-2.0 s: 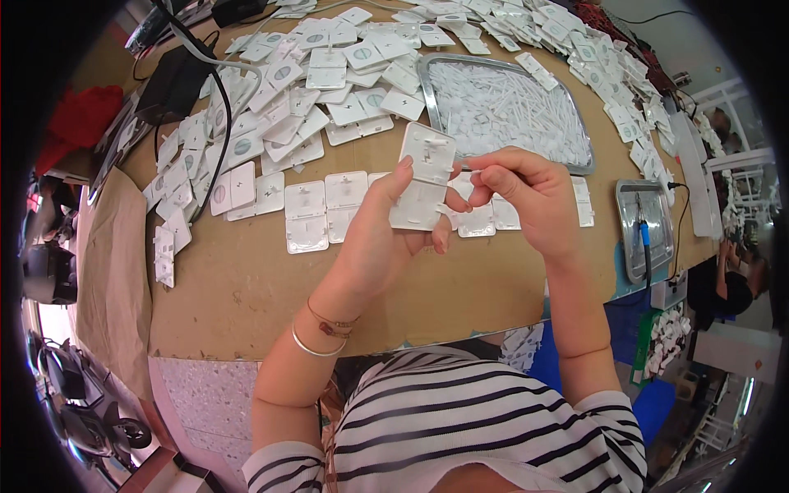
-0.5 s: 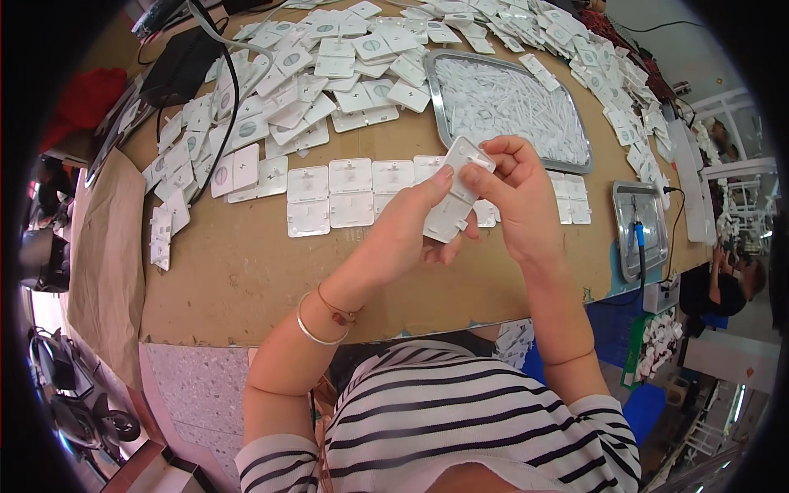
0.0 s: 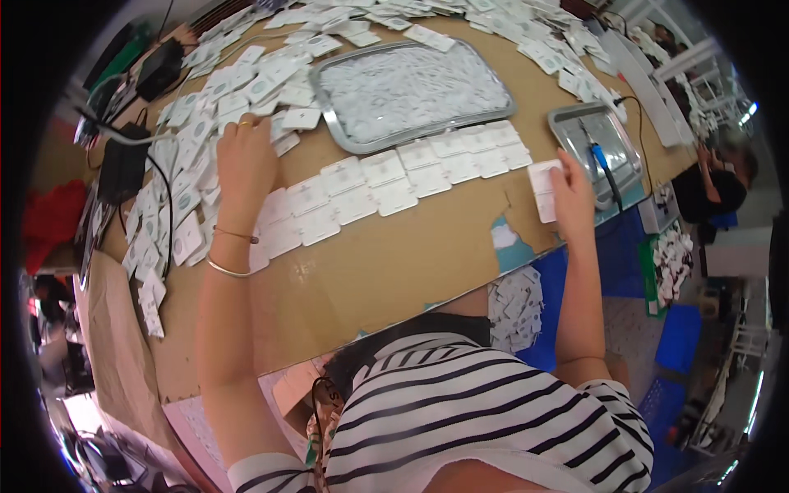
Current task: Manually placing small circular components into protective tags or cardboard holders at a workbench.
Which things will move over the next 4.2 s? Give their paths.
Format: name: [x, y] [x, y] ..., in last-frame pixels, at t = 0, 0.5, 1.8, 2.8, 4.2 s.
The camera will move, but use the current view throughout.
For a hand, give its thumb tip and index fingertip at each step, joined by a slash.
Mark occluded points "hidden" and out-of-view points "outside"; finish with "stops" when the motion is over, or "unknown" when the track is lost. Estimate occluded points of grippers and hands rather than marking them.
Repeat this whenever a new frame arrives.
white hinged plastic holder: hidden [248, 131] [353, 167] [342, 162] [299, 183]
left hand: [259, 141]/[264, 124] [219, 136]/[222, 135] [364, 161]/[373, 158] [358, 167]/[357, 164] [320, 165]/[368, 166]
right hand: [553, 170]/[554, 163] [538, 154]/[543, 147] [407, 166]/[406, 147] [405, 142]/[401, 136] [435, 160]/[432, 163]

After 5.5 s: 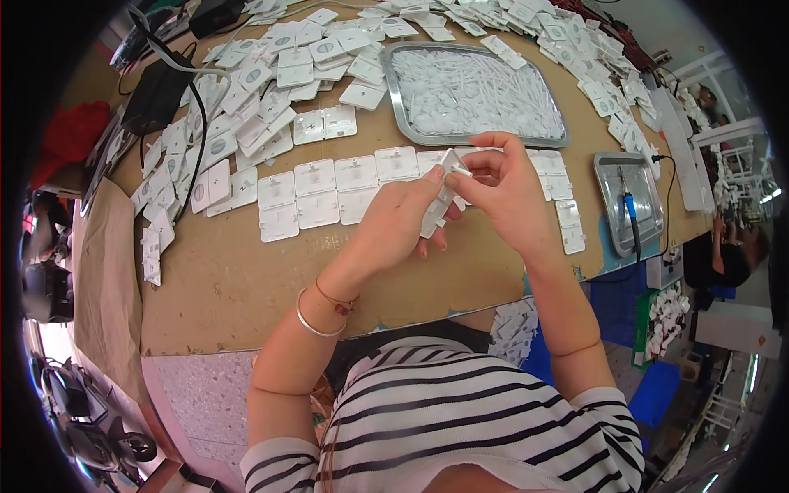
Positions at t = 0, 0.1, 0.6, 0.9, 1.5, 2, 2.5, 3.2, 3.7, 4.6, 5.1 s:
white hinged plastic holder: [440, 194] [453, 201] [535, 248] [552, 230] stops
white hinged plastic holder: hidden hidden hidden hidden [373, 73] [303, 70] [450, 129] [439, 147] [444, 152] [379, 128] [374, 134]
left hand: [433, 166]/[455, 213] [444, 172]/[463, 215] [530, 233]/[504, 249] [546, 221]/[516, 227] [358, 89]/[354, 78] [316, 67]/[297, 72] [434, 121]/[406, 73] [430, 149]/[436, 146] [428, 153]/[438, 150] [363, 126]/[382, 143] [361, 128]/[384, 146]
right hand: [456, 176]/[476, 142] [462, 182]/[479, 152] [557, 226]/[558, 220] [575, 230]/[574, 225] [533, 122]/[533, 119] [485, 95]/[486, 95] [488, 99]/[461, 95] [474, 154]/[469, 135] [463, 165]/[468, 148] [462, 102]/[463, 96] [467, 101]/[469, 91]

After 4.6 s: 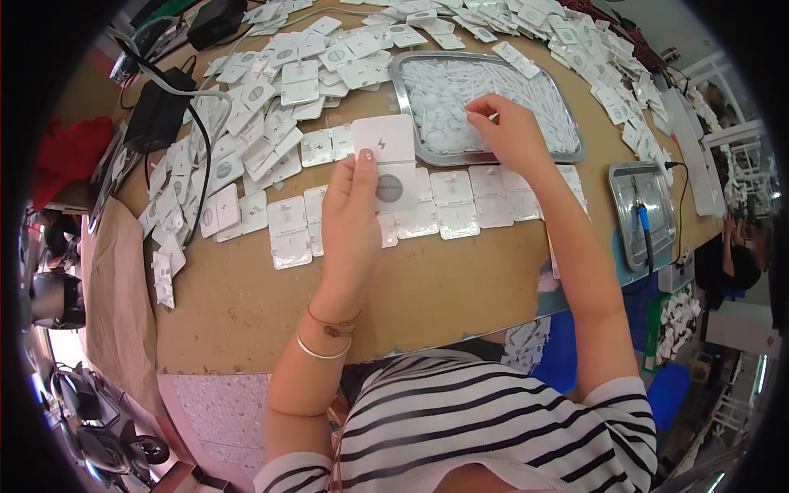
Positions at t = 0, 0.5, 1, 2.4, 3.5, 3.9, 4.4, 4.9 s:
white hinged plastic holder: [386, 164] [382, 171] [436, 191] [519, 258] [531, 261] stops
white hinged plastic holder: [329, 144] [329, 144] [329, 144] [329, 144] [369, 118] [423, 169] [453, 184] [450, 187]
small white plastic insert: hidden [469, 109] [481, 186] hidden hidden hidden hidden hidden
left hand: [370, 155]/[390, 170] [367, 157]/[392, 173] [396, 163]/[463, 187] [511, 255]/[489, 267] [340, 107]/[351, 111] [419, 171]/[419, 156] [447, 202]/[447, 173] [437, 190]/[440, 177]
right hand: [471, 118]/[471, 109] [476, 118]/[478, 107] [488, 202]/[491, 188] [572, 205]/[570, 198] [462, 99]/[471, 99] [485, 125]/[483, 119] [479, 195]/[470, 180] [472, 194]/[478, 179]

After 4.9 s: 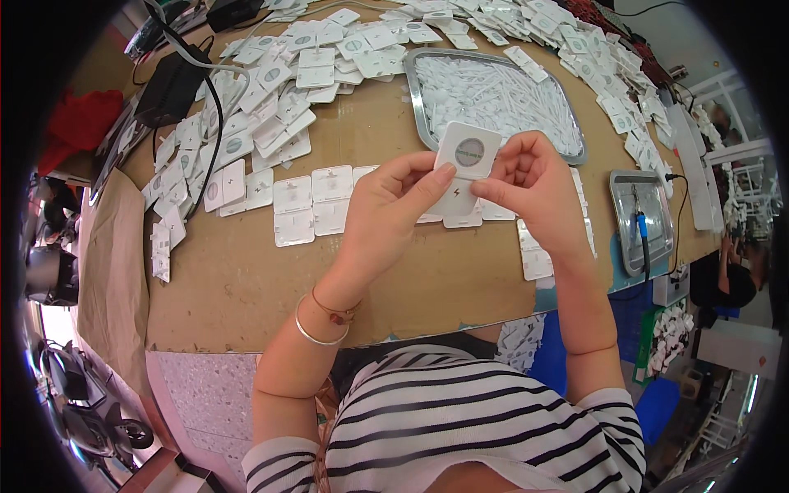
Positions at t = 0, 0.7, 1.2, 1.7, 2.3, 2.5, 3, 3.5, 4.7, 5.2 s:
white hinged plastic holder: [462, 170] [412, 163] [392, 151] [429, 170] [443, 181] [441, 180] [462, 196] [505, 258] stops
white hinged plastic holder: hidden hidden hidden hidden hidden hidden hidden hidden [355, 64] [447, 135]
small white plastic insert: hidden hidden hidden [523, 182] [468, 159] [468, 157] [485, 174] hidden hidden hidden
left hand: [449, 174]/[451, 163] [411, 156]/[421, 151] [396, 145]/[408, 143] [427, 162]/[434, 156] [455, 185]/[457, 171] [457, 188]/[454, 170] [471, 203]/[468, 183] [491, 245]/[468, 256] [330, 51]/[330, 61] [446, 152]/[440, 142]
right hand: [481, 183]/[487, 169] [478, 142]/[460, 131] [475, 115]/[480, 108] [526, 190]/[526, 192] [473, 177]/[487, 148] [469, 173]/[483, 149] [477, 184]/[498, 148] [541, 214]/[542, 202] [457, 108]/[456, 104] [485, 161]/[480, 145]

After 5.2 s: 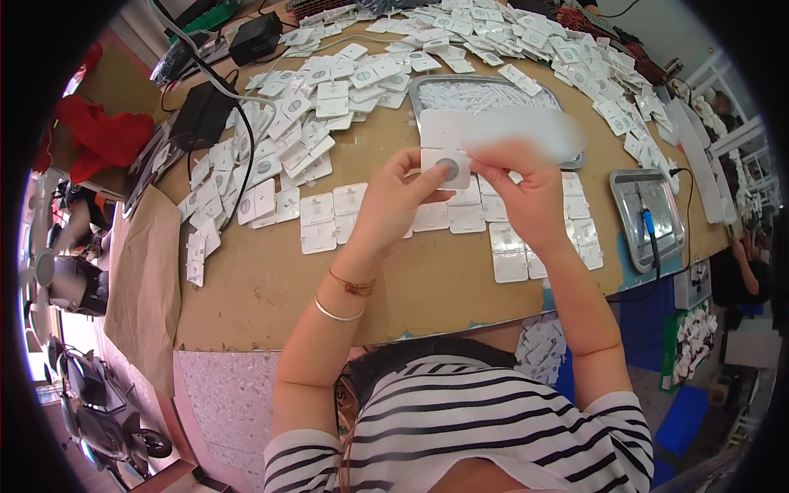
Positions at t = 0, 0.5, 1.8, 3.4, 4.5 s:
white hinged plastic holder: [445, 150] [459, 170] [426, 175] [435, 179] [456, 256]
small white plastic insert: hidden hidden hidden [479, 179] [464, 225]
left hand: [445, 165]/[442, 159] [452, 179]/[456, 169] [417, 172]/[417, 170] [404, 152]/[458, 172] [449, 243]/[434, 271]
right hand: [479, 170]/[473, 156] [474, 183]/[476, 171] [459, 178]/[455, 173] [487, 194]/[485, 181] [479, 214]/[477, 204]

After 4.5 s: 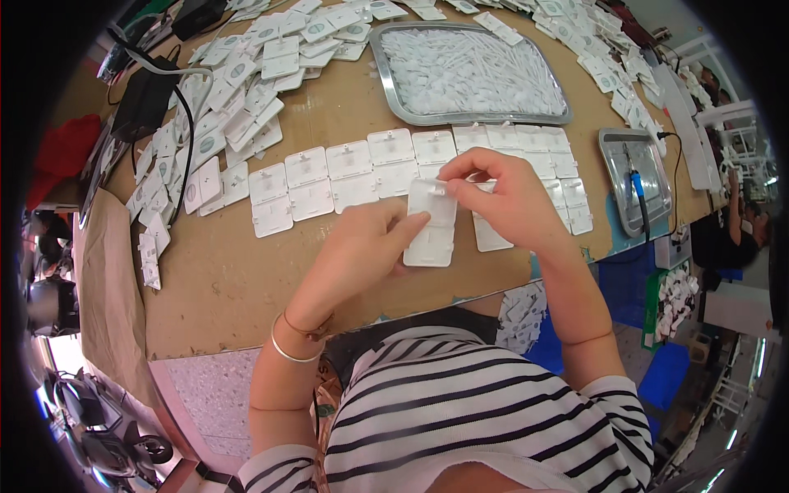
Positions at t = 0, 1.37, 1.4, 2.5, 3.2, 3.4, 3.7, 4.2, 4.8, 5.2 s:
white hinged plastic holder: [430, 223] [450, 230] stops
white hinged plastic holder: hidden hidden hidden [340, 113] [355, 139] [365, 147] [388, 144] [415, 149] [421, 157] [425, 162]
left hand: [421, 210]/[406, 242] [268, 102]/[265, 97] [266, 97]/[263, 93] [311, 101]/[321, 101] [352, 123]/[384, 118] [382, 140]/[399, 138] [403, 152]/[402, 144] [426, 167]/[427, 150] [409, 155]/[428, 164] [414, 163]/[420, 179]
right hand: [456, 176]/[453, 163] [445, 92]/[446, 91] [445, 92]/[446, 90] [502, 115]/[497, 110] [519, 76]/[520, 68] [506, 75]/[508, 67] [490, 75]/[483, 66] [446, 158]/[441, 140] [446, 167]/[456, 158] [448, 164]/[448, 165]

